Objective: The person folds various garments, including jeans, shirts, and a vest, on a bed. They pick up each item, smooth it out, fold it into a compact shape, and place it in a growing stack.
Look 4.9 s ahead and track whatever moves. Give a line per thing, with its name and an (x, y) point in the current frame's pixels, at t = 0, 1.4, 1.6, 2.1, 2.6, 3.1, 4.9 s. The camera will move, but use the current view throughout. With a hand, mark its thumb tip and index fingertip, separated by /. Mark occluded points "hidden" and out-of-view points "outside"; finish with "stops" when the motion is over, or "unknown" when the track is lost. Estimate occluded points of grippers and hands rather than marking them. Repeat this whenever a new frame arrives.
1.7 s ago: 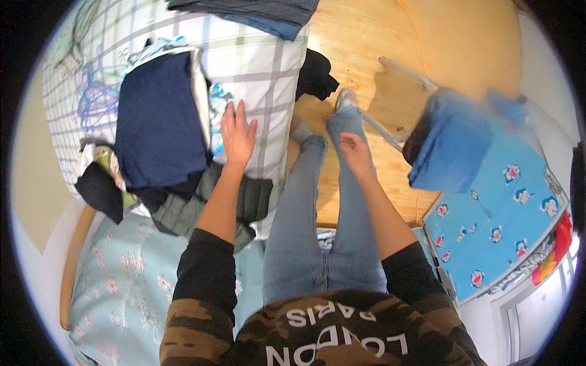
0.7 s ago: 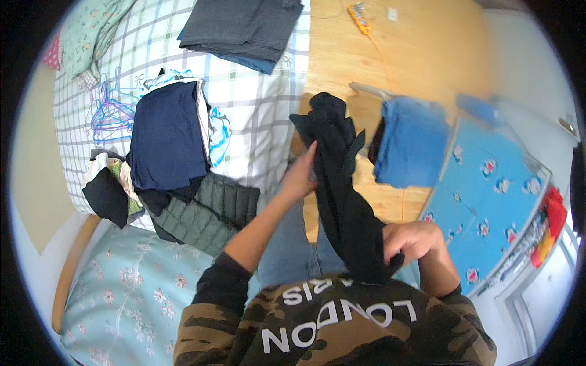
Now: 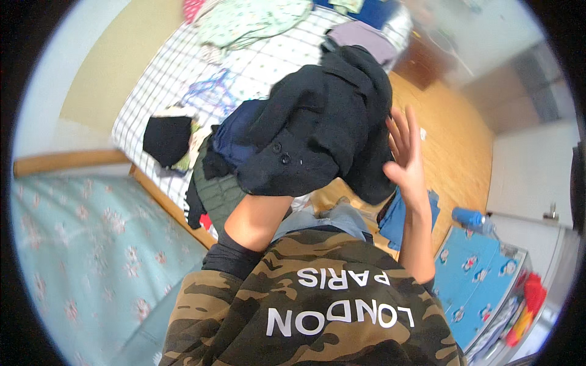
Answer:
black trousers: (325, 124) (220, 140) (230, 118) (150, 126) (123, 175) (116, 139) (73, 115)
left hand: (308, 138)/(311, 126) (234, 161)/(219, 151) (228, 132)/(219, 121) (80, 173)/(84, 169) (66, 202)/(70, 200) (56, 223)/(56, 216) unknown
right hand: (388, 167)/(407, 115) (244, 101)/(236, 102) (223, 78)/(219, 74) (194, 3)/outside (253, 90)/(252, 77) outside unknown

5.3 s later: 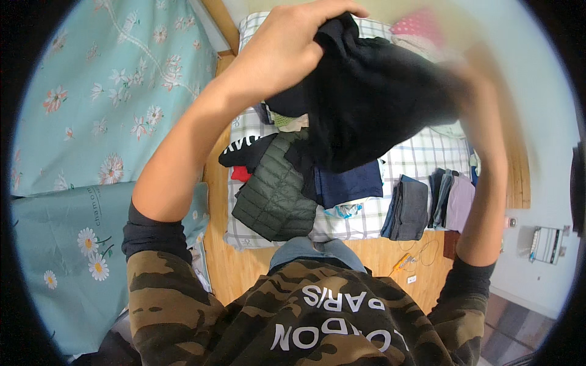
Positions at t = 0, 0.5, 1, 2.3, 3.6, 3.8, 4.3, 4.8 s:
black trousers: (371, 96) (311, 51) (299, 99) (291, 93) stops
folded navy garment with cream layer: (351, 183) (351, 183) (351, 183) (351, 183) (344, 166) (338, 164) (334, 167) (343, 173)
left hand: (324, 27)/(352, 7) outside (277, 136)/(288, 124) (327, 159)/(325, 145) (308, 191)/(306, 182) (309, 194)/(307, 185) (305, 200)/(303, 192) (304, 202)/(302, 196)
right hand: (447, 80)/(441, 64) outside (340, 128)/(332, 120) (359, 191)/(362, 203) (366, 172)/(372, 168) (350, 183)/(354, 172) (338, 182)/(356, 166) (366, 175)/(375, 172)

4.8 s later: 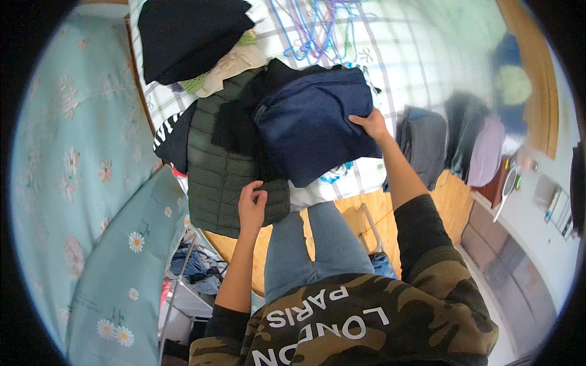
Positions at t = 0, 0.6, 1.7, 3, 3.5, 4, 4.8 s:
folded navy garment with cream layer: (316, 124) (306, 118) (309, 121) (345, 139) outside (190, 13) (190, 13)
striped butterfly shirt: (337, 173) (337, 173) (337, 173) (337, 173) (337, 173) (337, 173) (344, 135)
left hand: (264, 192)/(261, 183) (290, 177)/(288, 168) (282, 185)/(282, 179) (268, 201)/(268, 195) (253, 226)/(251, 222) (242, 208)/(243, 203) (328, 143)/(319, 137)
right hand: (353, 118)/(367, 108) (341, 136)/(353, 127) (346, 131)/(360, 122) (379, 153)/(374, 130) unknown

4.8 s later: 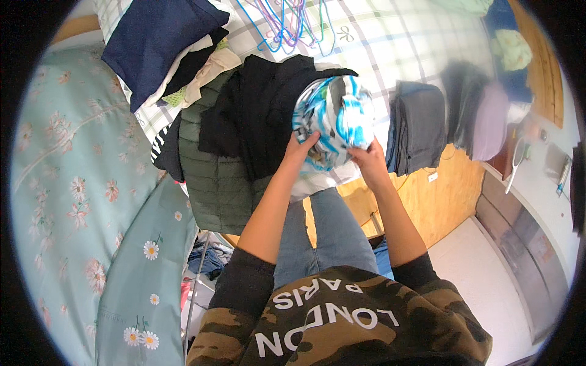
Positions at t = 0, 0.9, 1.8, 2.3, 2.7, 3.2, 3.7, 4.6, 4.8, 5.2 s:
striped butterfly shirt: (333, 121) (182, 136) (239, 162) (233, 129) (284, 140) (260, 169) (281, 161) (343, 197) (348, 207) (297, 144)
left hand: (315, 133)/(307, 127) (106, 349)/(91, 326) unknown
right hand: (351, 148)/(354, 132) (336, 241)/(319, 217) unknown

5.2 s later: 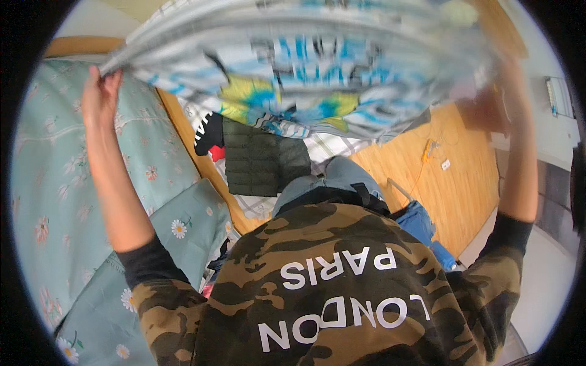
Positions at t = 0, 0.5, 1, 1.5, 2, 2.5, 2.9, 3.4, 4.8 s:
striped butterfly shirt: (302, 69) (252, 23) (305, 124) (307, 85) (307, 102) (309, 96) (336, 74) (327, 63) (199, 34)
left hand: (93, 71)/(102, 66) (33, 188)/(34, 166) (187, 209)/(187, 210) (232, 68)/(229, 70) (250, 119)/(237, 128) (254, 113)/(251, 114) (358, 107)/(354, 97) (338, 86)/(312, 80) (178, 63)/(185, 62)
right hand: (494, 55)/(490, 47) (542, 92)/(534, 68) (410, 171)/(404, 160) (383, 72)/(384, 69) (356, 137)/(364, 146) (358, 124)/(359, 124) (357, 93)/(354, 91) (334, 51)/(335, 44) (237, 11)/(233, 4)

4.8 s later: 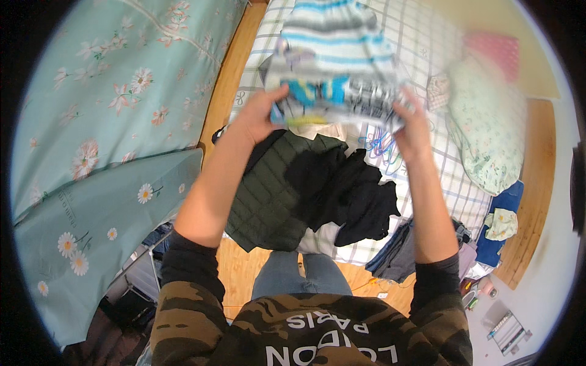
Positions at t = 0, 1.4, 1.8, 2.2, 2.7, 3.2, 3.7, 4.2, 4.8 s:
striped butterfly shirt: (337, 69) (328, 60) stops
black polka-dot garment: (368, 210) (373, 215) (372, 261) (393, 298) (381, 314) (382, 291) (431, 275) (464, 306) (441, 359)
plain black garment: (334, 188) (349, 188) (298, 237) (309, 256) (314, 246) (273, 197) (216, 208) (274, 191) (311, 324)
left hand: (287, 84)/(293, 85) (342, 187)/(345, 178) (357, 237)/(363, 242) (357, 246)/(373, 242) (316, 238)/(341, 229) (244, 207)/(263, 194) (209, 224)/(218, 212) (237, 195)/(243, 184) (429, 311)/(443, 273)
right hand: (396, 106)/(401, 87) (374, 227)/(377, 225) (345, 312)/(351, 309) (354, 337)/(401, 323) (389, 308)/(391, 298) (380, 297)/(392, 286) (435, 262)/(450, 249) (472, 298)/(492, 291) (478, 330)/(502, 315)

